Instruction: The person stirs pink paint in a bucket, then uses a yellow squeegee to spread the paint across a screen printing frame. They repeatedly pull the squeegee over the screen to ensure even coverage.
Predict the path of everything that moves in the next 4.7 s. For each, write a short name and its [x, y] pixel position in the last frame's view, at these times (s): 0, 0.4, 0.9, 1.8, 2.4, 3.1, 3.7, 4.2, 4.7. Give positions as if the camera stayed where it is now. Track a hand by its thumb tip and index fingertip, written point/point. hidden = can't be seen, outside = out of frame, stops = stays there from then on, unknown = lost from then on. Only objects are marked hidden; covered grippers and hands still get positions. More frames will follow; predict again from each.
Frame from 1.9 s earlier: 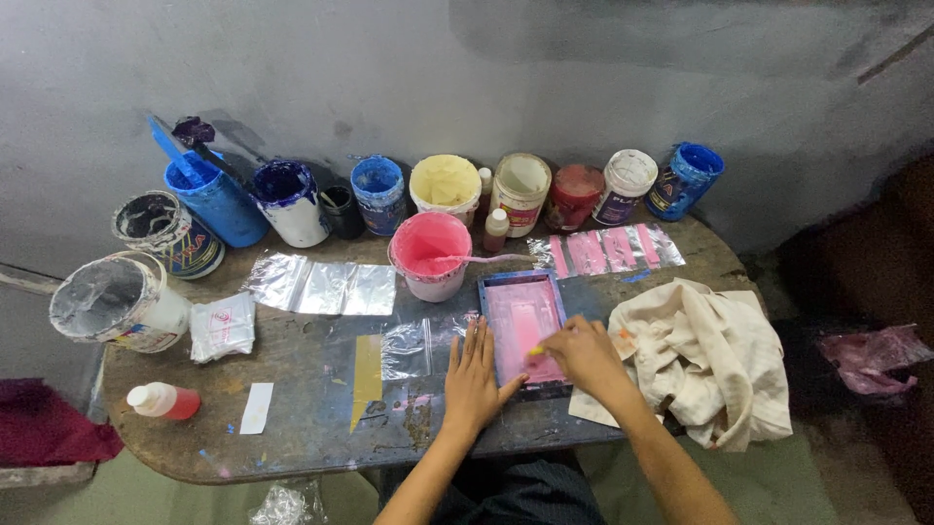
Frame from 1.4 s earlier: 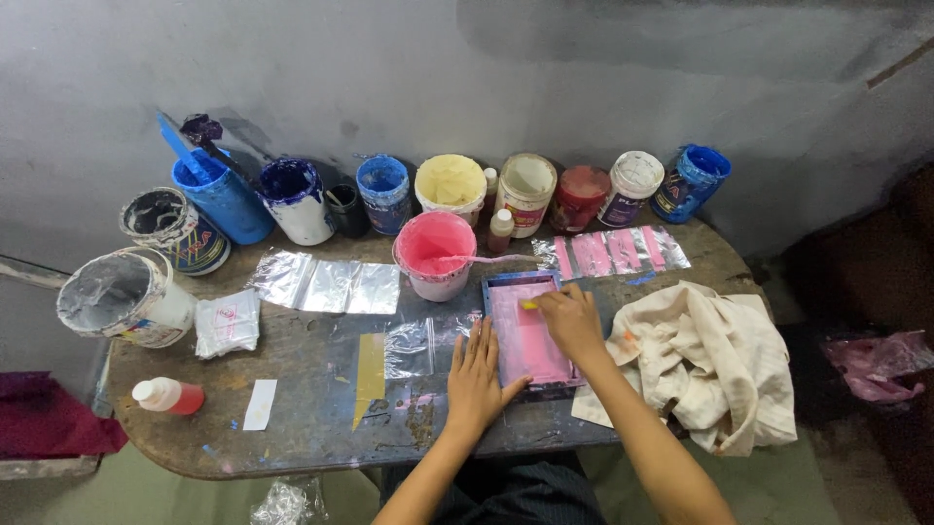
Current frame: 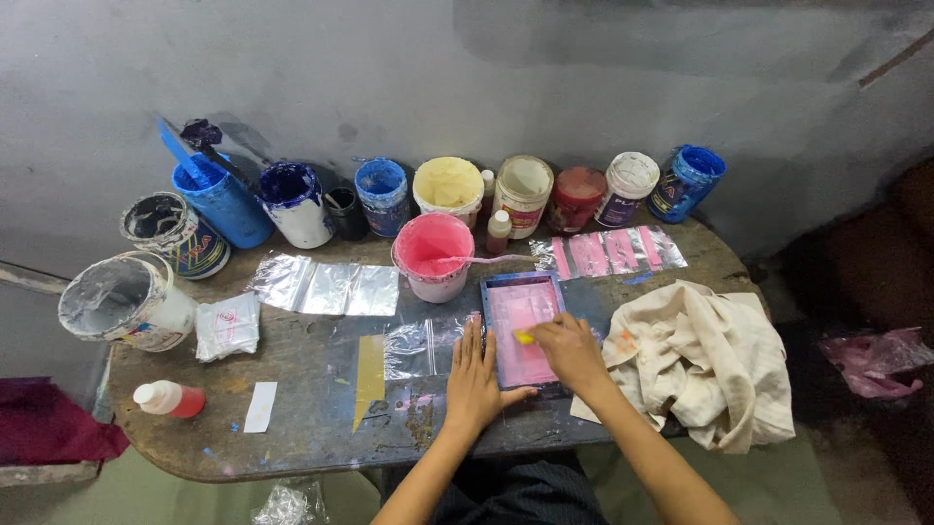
yellow squeegee: [525, 337] [535, 355] [524, 304] [540, 301] [540, 352] [535, 350] [516, 299] [526, 357] [526, 301]
right hand: [537, 341]/[527, 332] [535, 355]/[529, 356] [536, 304]/[527, 302] [548, 301]/[543, 301] [539, 360]/[544, 358] [545, 352]/[539, 349] [524, 301]/[516, 297] [537, 363]/[528, 356] [534, 298]/[526, 295]

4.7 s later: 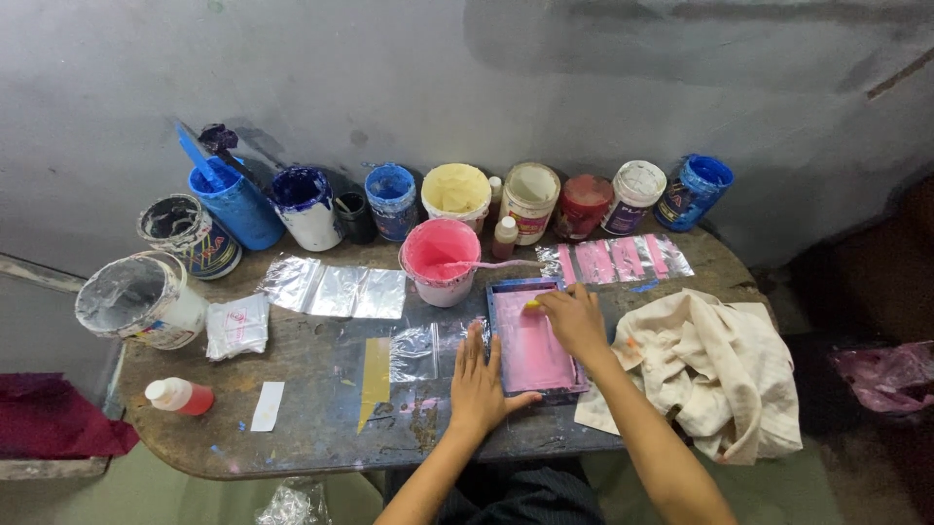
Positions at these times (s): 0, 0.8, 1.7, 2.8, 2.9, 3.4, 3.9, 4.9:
yellow squeegee: [534, 306] [555, 384] [534, 389] stops
blue screen printing frame: [536, 340] [534, 338] [536, 337] [538, 338] [538, 337] [538, 334] [540, 334] [603, 300]
left hand: [540, 399]/[494, 332] [539, 397]/[493, 333] [539, 397]/[496, 332] [503, 366]/[483, 338] stops
right hand: [542, 304]/[535, 301] [558, 393]/[551, 378] [573, 350]/[579, 341] [579, 352]/[585, 349] [580, 351]/[585, 349] [580, 349]/[585, 345] [583, 347]/[587, 343] [643, 333]/[645, 332]

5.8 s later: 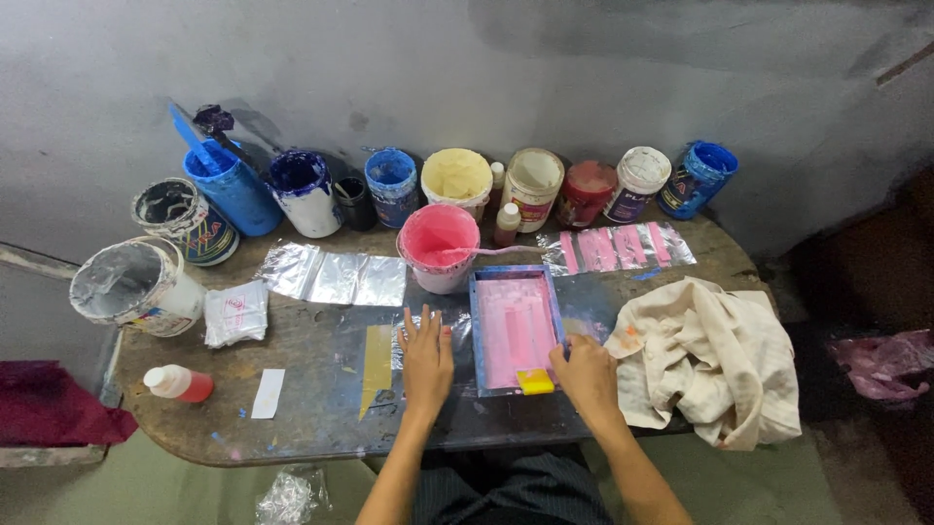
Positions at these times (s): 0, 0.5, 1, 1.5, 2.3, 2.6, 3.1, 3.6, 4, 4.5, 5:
blue screen printing frame: [517, 330] [510, 334] [499, 340] [498, 338] [507, 334] [509, 333] [503, 338] [478, 343] [488, 340] stops
left hand: [448, 329]/[440, 314] [456, 320]/[440, 311] [467, 358]/[454, 362] [458, 353]/[448, 371] [470, 351]/[463, 355] [474, 349]/[466, 351] [444, 362]/[436, 338] [431, 366]/[419, 343] [432, 365]/[418, 342] [431, 364]/[416, 343] [454, 348]/[450, 320]
right hand: [560, 348]/[566, 344] [553, 352]/[558, 349] [544, 360]/[547, 354] [555, 342]/[578, 322] [546, 358]/[555, 352] [546, 365]/[555, 355] [547, 367]/[552, 356] [520, 373]/[525, 363] [529, 369]/[534, 361] [531, 371]/[536, 360] [516, 376]/[525, 352]

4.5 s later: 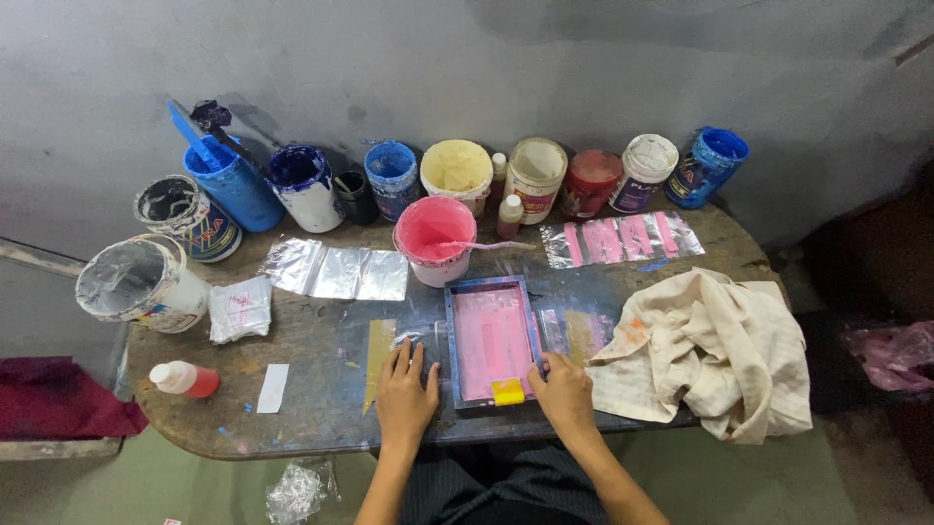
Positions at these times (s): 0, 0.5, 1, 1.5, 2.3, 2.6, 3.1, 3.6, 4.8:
yellow squeegee: [508, 391] [508, 391] [496, 380] [488, 335] [488, 353] [479, 314] [493, 363] [483, 336] [510, 327]
left hand: [434, 365]/[419, 343] [457, 349]/[452, 321] [515, 389]/[503, 361] [494, 344]/[490, 331] [479, 369]/[488, 359] [480, 324]/[487, 314] [480, 376]/[486, 374] [483, 347]/[488, 340] [498, 335]/[501, 331]
right hand: [535, 370]/[541, 359] [520, 376]/[530, 352] [517, 388]/[519, 360] [528, 401]/[533, 366] [529, 401]/[532, 365] [528, 401]/[531, 367] [529, 400]/[532, 363] [529, 402]/[539, 357] [527, 400]/[536, 357]

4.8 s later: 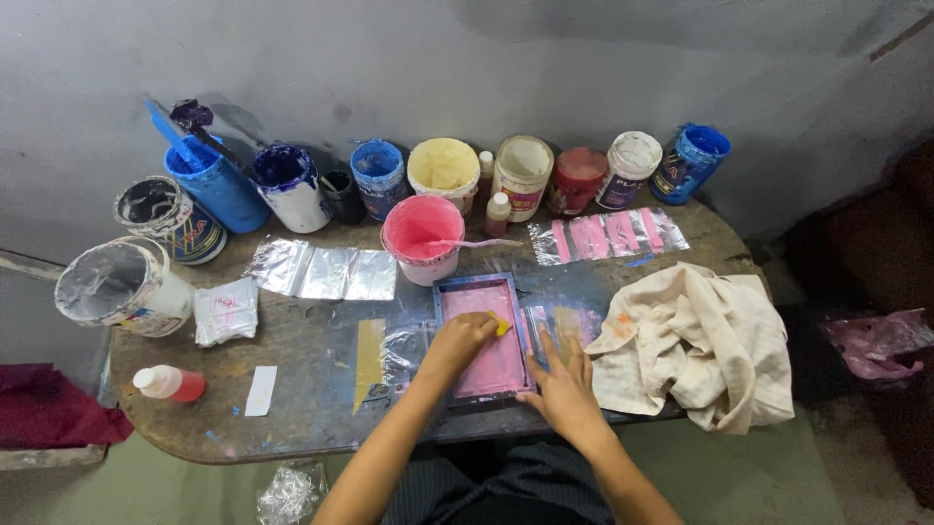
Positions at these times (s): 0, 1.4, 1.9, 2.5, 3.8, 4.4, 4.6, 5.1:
yellow squeegee: [499, 327] [468, 338] [479, 320] [476, 338] [482, 356] [500, 368] [493, 368] [472, 322]
left hand: [489, 333]/[492, 330] [452, 340]/[455, 341] [467, 333]/[474, 325] [475, 343]/[474, 340] [474, 364]/[479, 355] [487, 375]/[503, 369] [477, 373]/[496, 369] [466, 333]/[475, 320]

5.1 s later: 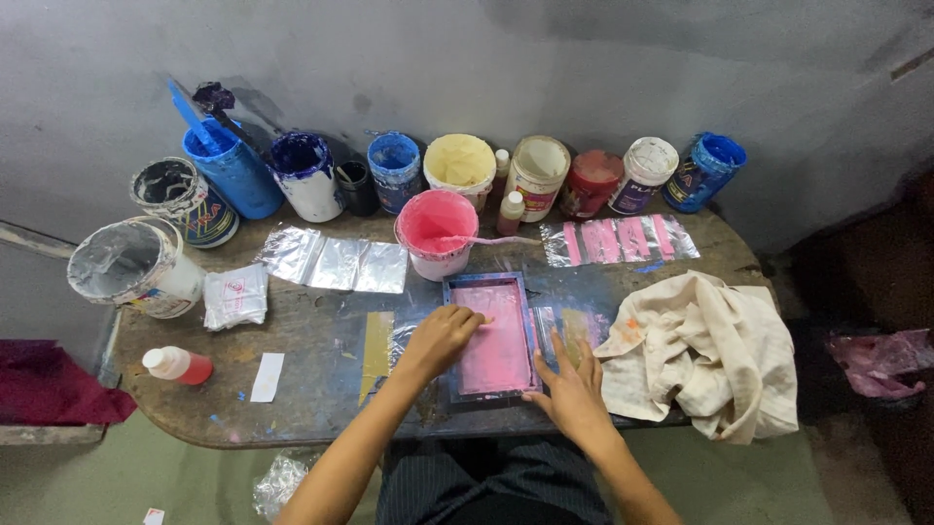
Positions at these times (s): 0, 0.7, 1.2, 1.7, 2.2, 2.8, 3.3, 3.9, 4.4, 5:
yellow squeegee: [479, 321] [492, 361] [479, 322] [478, 324] [484, 305] [497, 334] [493, 345] [497, 343] [499, 365] [497, 318]
left hand: [472, 332]/[481, 319] [481, 372]/[488, 367] [466, 333]/[474, 327] [472, 328]/[474, 326] [488, 307]/[485, 302] [484, 344]/[492, 336] [494, 351]/[493, 351] [487, 360]/[498, 346] [485, 374]/[497, 369] [487, 332]/[496, 319]

